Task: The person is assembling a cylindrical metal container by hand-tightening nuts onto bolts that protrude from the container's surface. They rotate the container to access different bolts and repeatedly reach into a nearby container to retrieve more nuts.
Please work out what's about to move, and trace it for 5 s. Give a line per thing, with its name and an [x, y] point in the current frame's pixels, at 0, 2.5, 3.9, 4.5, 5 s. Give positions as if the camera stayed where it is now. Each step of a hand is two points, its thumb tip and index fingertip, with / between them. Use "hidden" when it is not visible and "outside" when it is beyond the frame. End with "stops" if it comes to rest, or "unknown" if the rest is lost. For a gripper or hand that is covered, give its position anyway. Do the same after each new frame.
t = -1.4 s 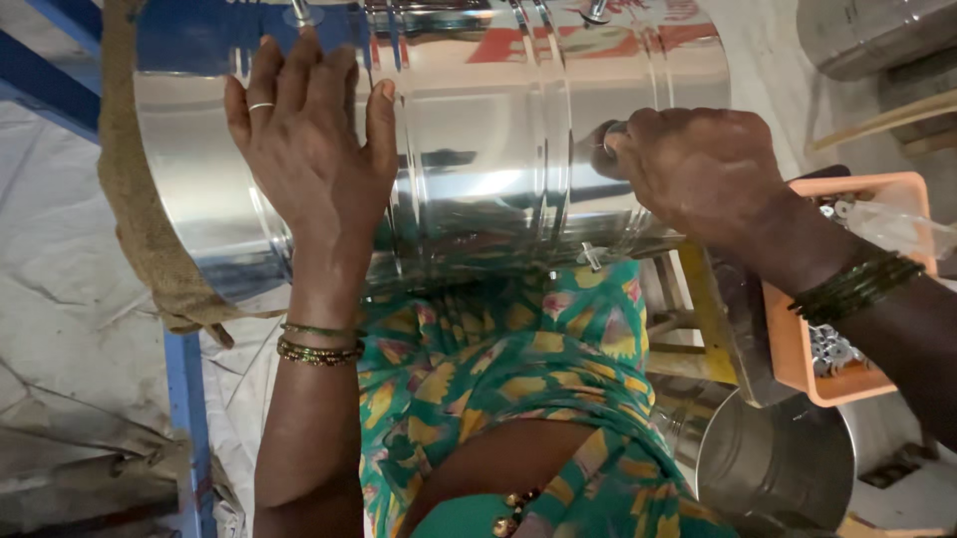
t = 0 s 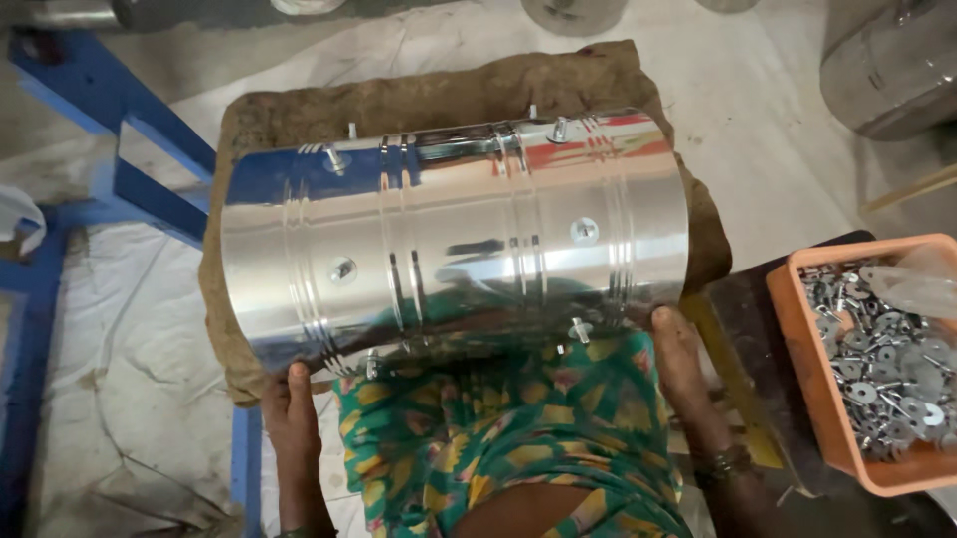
shiny steel cylinder with protruding bolts: [456, 247] [469, 208] hidden hidden [530, 198]
right hand: [661, 303]/[649, 317] [626, 293]/[619, 282] unknown

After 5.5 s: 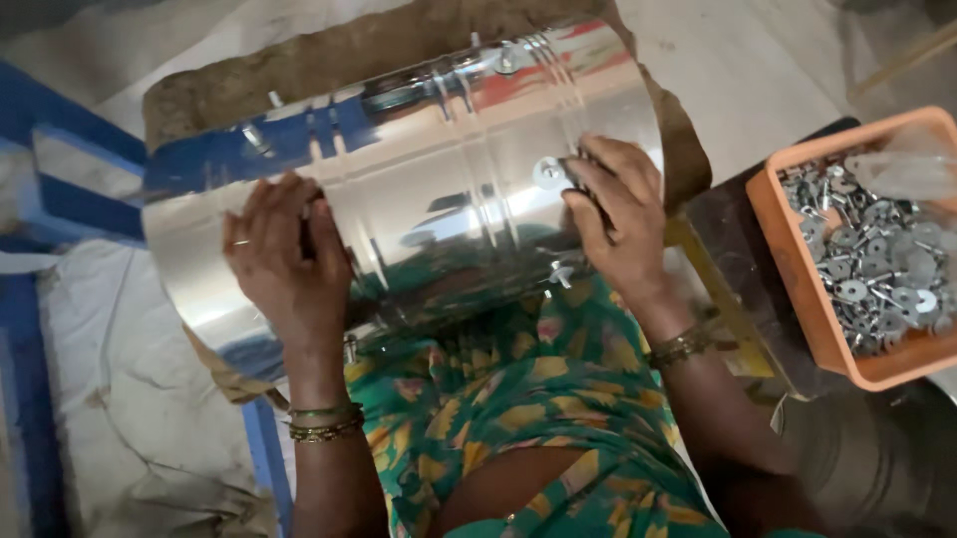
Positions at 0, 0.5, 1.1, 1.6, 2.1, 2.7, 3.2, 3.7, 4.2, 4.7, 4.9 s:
shiny steel cylinder with protruding bolts: [407, 202] [418, 211] [393, 191] [400, 172] [391, 154] [399, 160] [399, 166] [397, 167] [423, 219] [404, 179] [406, 183]
left hand: [316, 205]/[310, 189] [274, 372]/[209, 367] [270, 265]/[170, 250] [285, 135]/[265, 114] [283, 131]/[266, 114] [283, 130]/[264, 110] [278, 136]/[266, 121] [256, 297]/[204, 297] [213, 272]/[216, 281] [277, 202]/[235, 161] [298, 201]/[251, 164]
right hand: [567, 193]/[571, 162] [628, 253]/[619, 252] [626, 177]/[631, 145] [604, 160]/[641, 96] [524, 164]/[529, 147] [538, 165]/[538, 144] [531, 150]/[539, 129] [623, 210]/[620, 207] [672, 154]/[660, 155] [620, 118]/[642, 74] [567, 153]/[557, 116]

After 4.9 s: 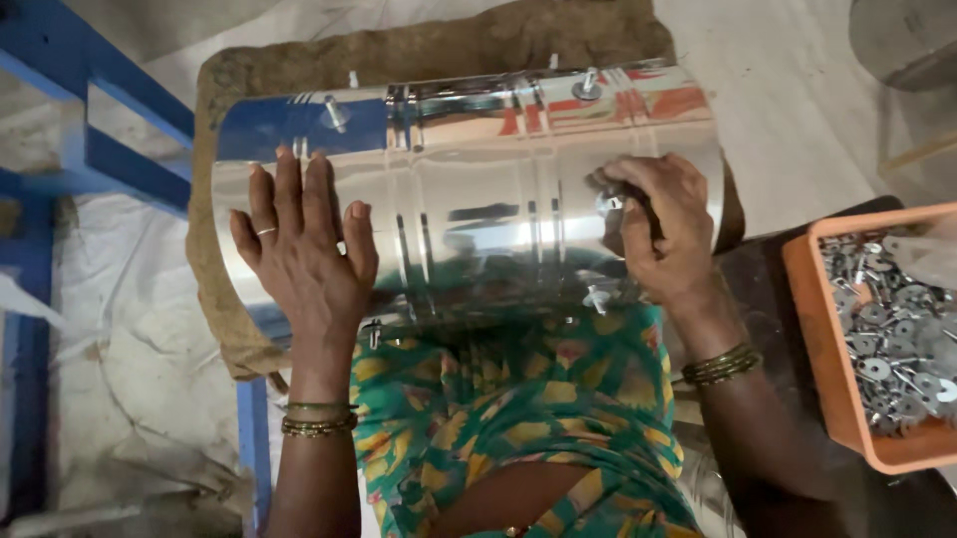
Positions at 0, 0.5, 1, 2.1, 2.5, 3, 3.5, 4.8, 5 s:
shiny steel cylinder with protruding bolts: [467, 202] [460, 198] [462, 194] [475, 230] [485, 218] [480, 188] [479, 202] stops
left hand: [358, 202]/[319, 158] [348, 174]/[308, 134] [351, 161]/[305, 121] [278, 284]/[270, 280] [391, 207]/[365, 171] [384, 193]/[367, 162] [382, 204]/[363, 169] [253, 193]/[231, 207] [253, 193]/[237, 217]
right hand: [635, 202]/[633, 164] [604, 182]/[614, 172] [606, 171]/[619, 152] [711, 165]/[702, 162] [666, 199]/[688, 156] [627, 202]/[626, 181] [618, 202]/[628, 180] [657, 183]/[661, 134] [627, 185]/[622, 153]

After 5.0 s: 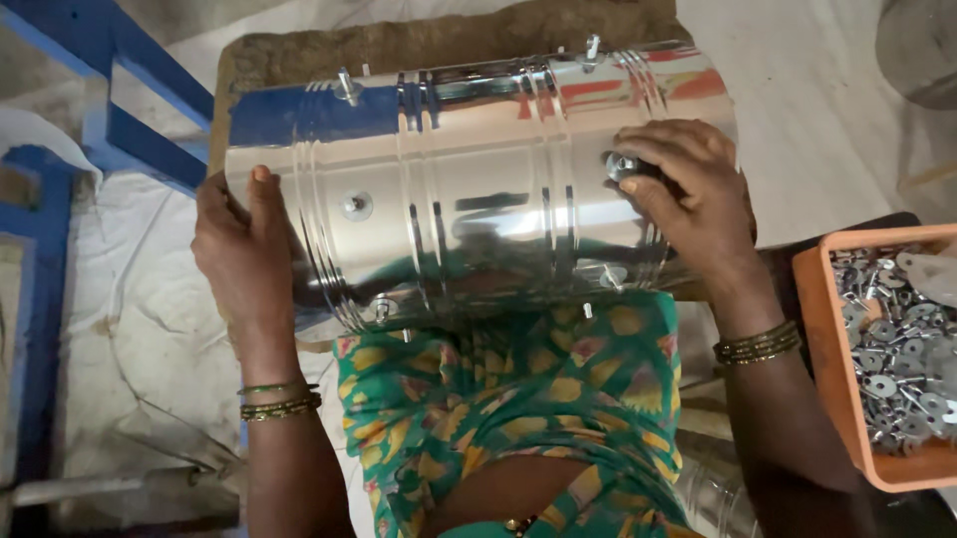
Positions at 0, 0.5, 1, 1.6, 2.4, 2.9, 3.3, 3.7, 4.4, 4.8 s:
shiny steel cylinder with protruding bolts: [481, 187] [477, 182] [479, 177] [479, 172] [486, 154] [484, 157] [486, 161] [494, 195] [495, 252] [459, 232]
left hand: [262, 172]/[246, 195] [256, 168]/[237, 175] [257, 148]/[242, 173] [257, 142]/[237, 150] [254, 78]/[227, 86] [255, 75]/[231, 80] [252, 77]/[232, 87] [255, 154]/[244, 153] [262, 338]/[301, 360] [331, 428]/[350, 428]
right hand: [625, 182]/[622, 150] [613, 162]/[622, 151] [622, 148]/[615, 132] [620, 132]/[626, 129] [658, 150]/[649, 137] [625, 205]/[624, 186] [619, 196]/[623, 184] [636, 266]/[639, 248] [723, 262]/[718, 257] [688, 161]/[710, 127]

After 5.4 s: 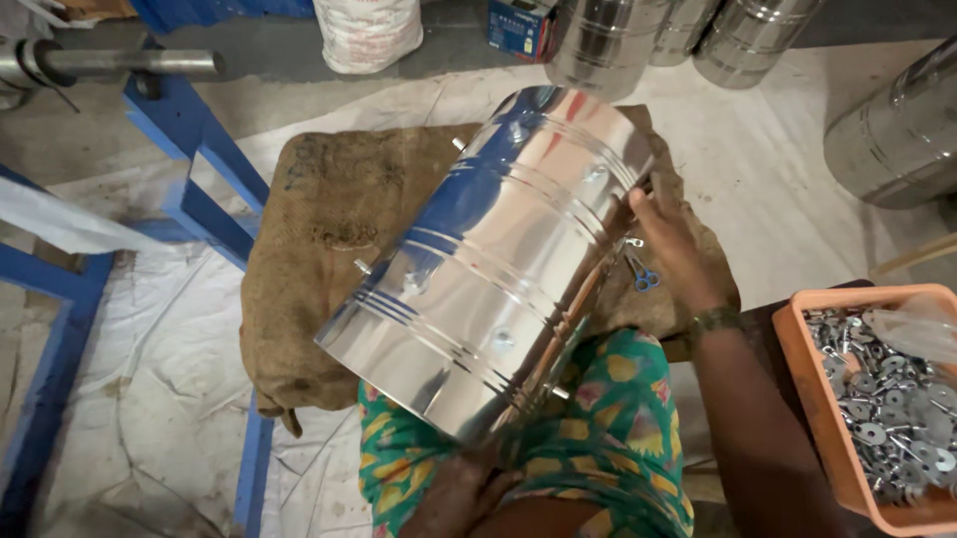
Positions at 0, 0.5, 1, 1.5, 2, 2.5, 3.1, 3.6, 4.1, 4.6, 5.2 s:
shiny steel cylinder with protruding bolts: [493, 262] [518, 249] [519, 237] [464, 217] [438, 201] [474, 196] [537, 175] [497, 233] [491, 233] [490, 217] [479, 215]
left hand: [512, 478]/[500, 446] [355, 393]/[306, 339] [375, 315]/[374, 266] [361, 361]/[340, 324] [438, 372]/[417, 324] [566, 346]/[554, 294] [511, 338]/[496, 299] [401, 313]/[373, 282] [420, 221]/[401, 193] [416, 189]/[410, 172] [411, 187]/[405, 173]
right hand: [632, 194]/[647, 170] [604, 340]/[622, 296] [500, 423]/[541, 319] [491, 443]/[487, 342] [562, 312]/[552, 269] [610, 311]/[603, 285] [618, 239]/[636, 211] [671, 256]/[669, 232] [677, 267]/[677, 257] [608, 233]/[600, 211] [586, 215]/[603, 213]

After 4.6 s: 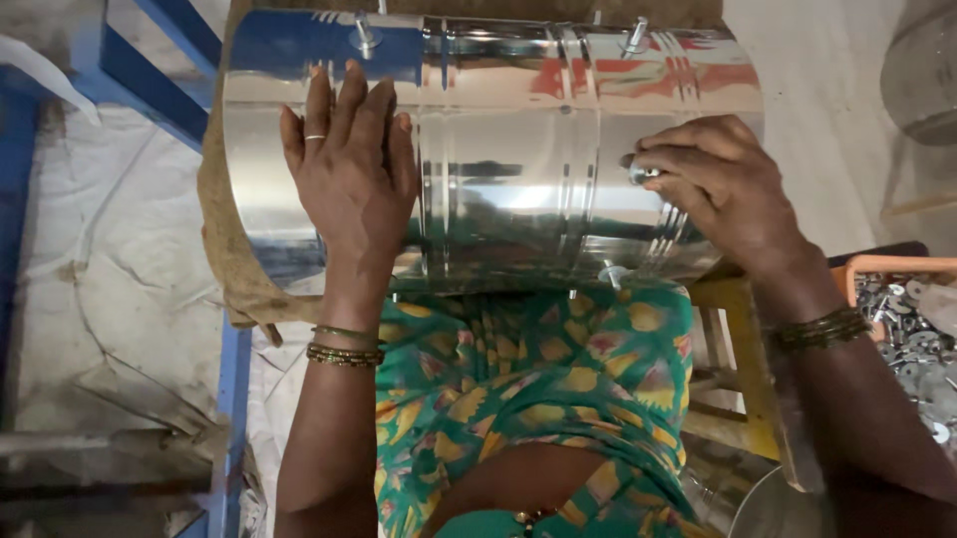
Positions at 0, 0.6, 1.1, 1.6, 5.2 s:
shiny steel cylinder with protruding bolts: [493, 152] [482, 147] [511, 163] [495, 151] [482, 129]
left hand: [398, 116]/[389, 89] [391, 112]/[382, 90] [408, 111]/[400, 89] [410, 107]/[402, 84] [387, 28]/[384, 37]
right hand: [646, 188]/[640, 158] [619, 161]/[641, 159] [655, 181]/[680, 170] [647, 166]/[682, 176] [642, 164]/[666, 189]

